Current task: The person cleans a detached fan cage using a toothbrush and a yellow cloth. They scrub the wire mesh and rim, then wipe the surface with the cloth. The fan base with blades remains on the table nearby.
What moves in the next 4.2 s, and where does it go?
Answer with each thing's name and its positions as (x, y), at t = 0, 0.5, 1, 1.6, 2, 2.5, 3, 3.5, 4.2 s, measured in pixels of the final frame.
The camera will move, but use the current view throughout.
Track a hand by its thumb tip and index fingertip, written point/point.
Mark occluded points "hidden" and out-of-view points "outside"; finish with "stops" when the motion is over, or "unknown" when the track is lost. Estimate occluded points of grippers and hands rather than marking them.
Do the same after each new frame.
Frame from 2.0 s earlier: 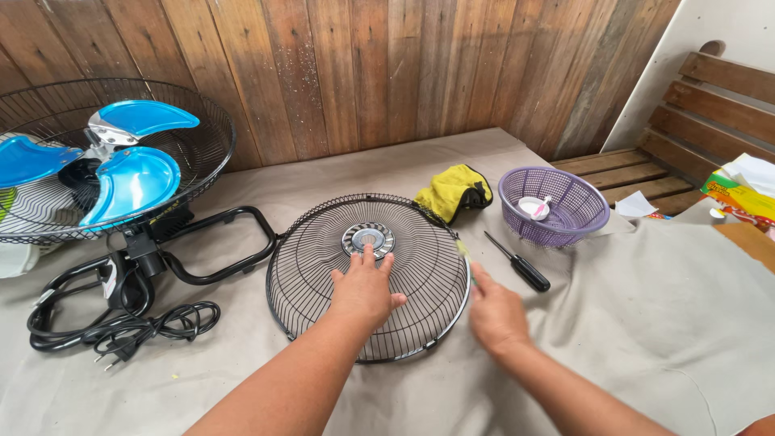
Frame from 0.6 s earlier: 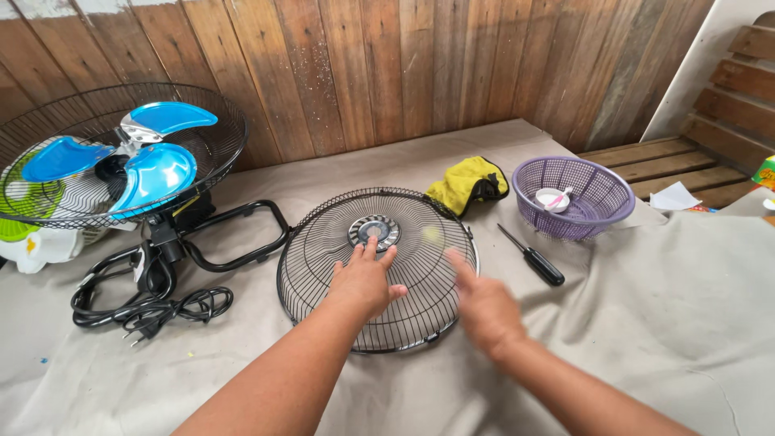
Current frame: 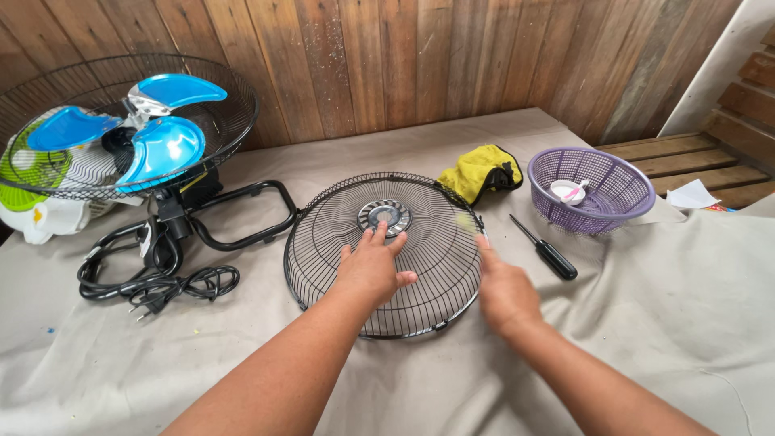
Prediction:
green toothbrush: (473, 231) (454, 230) (438, 228) (474, 222) (427, 228) (431, 224) (422, 225) (436, 218) (483, 234)
left hand: (417, 281)/(405, 232) (417, 282)/(405, 234) (417, 283)/(405, 234) (415, 282)/(404, 233) (417, 283)/(405, 235) (414, 291)/(387, 232) (414, 290)/(383, 225) (416, 290)/(397, 225) (412, 293)/(399, 226)
right hand: (483, 265)/(475, 237) (466, 270)/(455, 229) (464, 269)/(452, 235) (491, 261)/(483, 229) (454, 267)/(438, 234) (469, 265)/(447, 231) (456, 267)/(438, 232) (461, 262)/(443, 227) (488, 248)/(488, 227)

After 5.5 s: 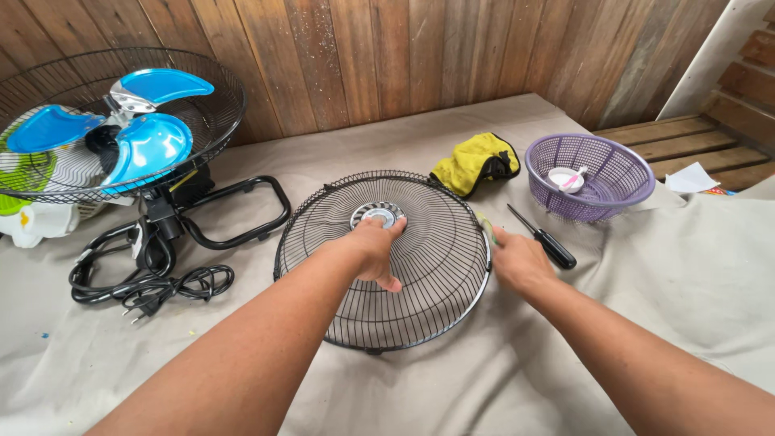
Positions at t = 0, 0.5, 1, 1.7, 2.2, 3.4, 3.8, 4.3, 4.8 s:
green toothbrush: (489, 231) (492, 232) (496, 232) (462, 213) (422, 212) (484, 219) (439, 212) (482, 217) (471, 203)
right hand: (493, 241)/(483, 222) (496, 244)/(494, 226) (504, 247)/(499, 224) (483, 249)/(471, 220) (458, 257)/(437, 222) (493, 235)/(485, 212) (462, 247)/(445, 214) (488, 228)/(478, 206) (482, 226)/(471, 203)

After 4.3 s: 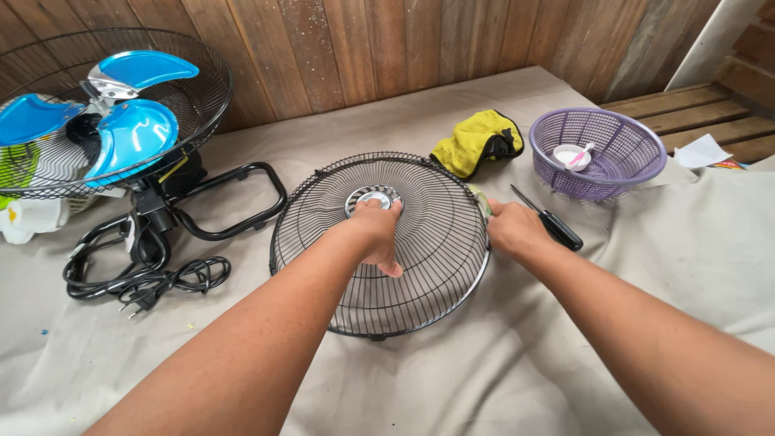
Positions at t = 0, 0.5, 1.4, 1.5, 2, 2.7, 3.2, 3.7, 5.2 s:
detached black wire fan cage: (379, 235) (382, 236) (381, 239) (377, 238) (384, 232) (367, 225) stops
green toothbrush: (484, 202) (473, 188) (446, 187) (464, 185) (415, 200) (433, 192) (435, 195) (477, 204) (475, 196)
left hand: (397, 279)/(397, 199) (401, 281)/(401, 201) (400, 284)/(400, 203) (398, 281)/(397, 205) (392, 248)/(392, 206) (370, 260)/(383, 203) (402, 265)/(398, 201) stops
right hand: (491, 214)/(481, 191) (485, 212)/(473, 188) (472, 228)/(454, 190) (482, 210)/(471, 189) (445, 235)/(428, 202) (456, 217)/(445, 194) (456, 223)/(439, 197) (481, 224)/(475, 202) (489, 220)/(481, 196)

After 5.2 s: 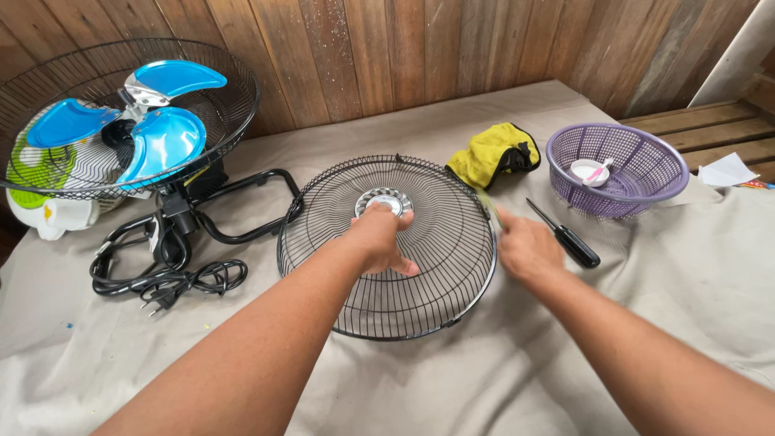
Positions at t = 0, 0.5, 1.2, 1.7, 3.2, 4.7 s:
detached black wire fan cage: (386, 236) (389, 236) (393, 238) (397, 238) (360, 245) (358, 246)
green toothbrush: (492, 208) (475, 191) (484, 196) (486, 197) (469, 227) (411, 205)
left hand: (414, 277)/(411, 213) (416, 277)/(414, 212) (418, 278)/(416, 214) (417, 273)/(422, 213) (395, 274)/(371, 205) (397, 275)/(366, 206)
right hand: (506, 233)/(498, 208) (488, 215)/(482, 192) (489, 211)/(487, 193) (497, 220)/(493, 197) (483, 255)/(472, 227) (438, 246)/(419, 216)

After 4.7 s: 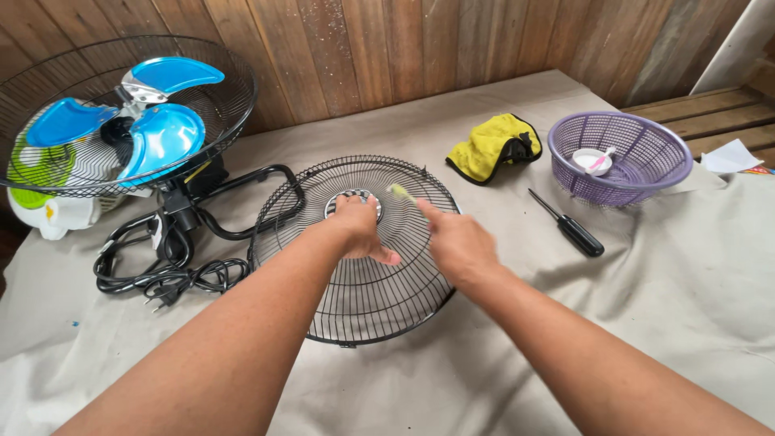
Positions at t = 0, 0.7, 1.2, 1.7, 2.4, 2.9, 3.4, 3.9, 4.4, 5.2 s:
detached black wire fan cage: (357, 240) (358, 242) (357, 244) (379, 234) (370, 237) stops
green toothbrush: (411, 199) (468, 211) (476, 219) (484, 195) (420, 209) (441, 197) (488, 188) (476, 193) (483, 200) (407, 199)
left hand: (396, 269)/(366, 200) (395, 268)/(369, 197) (395, 271)/(367, 199) (382, 264)/(392, 204) (391, 265)/(388, 205) stops
right hand: (437, 239)/(419, 209) (479, 230)/(468, 207) (488, 236)/(480, 217) (493, 221)/(489, 195) (455, 235)/(437, 209) (468, 224)/(453, 203) (504, 206)/(497, 189) (490, 208)/(478, 190) (497, 214)/(486, 202) (440, 235)/(423, 205)

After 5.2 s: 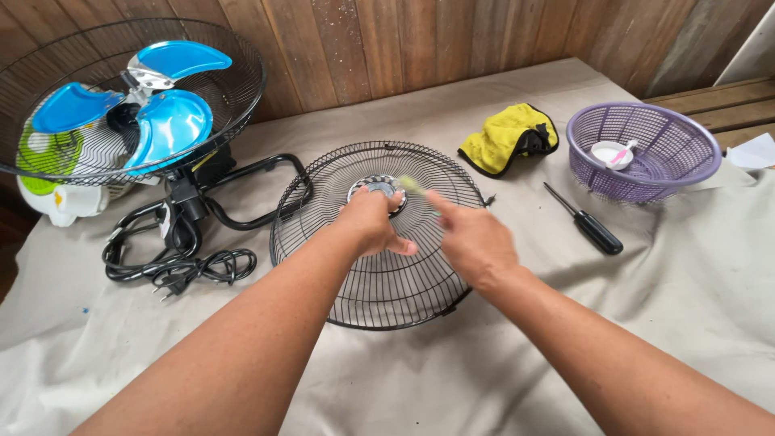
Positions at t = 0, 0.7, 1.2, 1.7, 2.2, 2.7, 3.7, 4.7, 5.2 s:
green toothbrush: (420, 191) (486, 184) (495, 180) (516, 212) (506, 210) (478, 198) (429, 200) (496, 195) (466, 182)
left hand: (414, 257)/(397, 194) (414, 260)/(398, 199) (384, 251)/(415, 204) (421, 259)/(417, 191) (425, 263)/(418, 191) (425, 262)/(411, 189) (420, 267)/(398, 191) stops
right hand: (454, 229)/(437, 198) (503, 211)/(494, 197) (505, 202)/(500, 175) (524, 222)/(522, 205) (518, 238)/(508, 205) (502, 232)/(490, 212) (467, 228)/(443, 194) (505, 204)/(502, 183) (489, 209)/(479, 183)

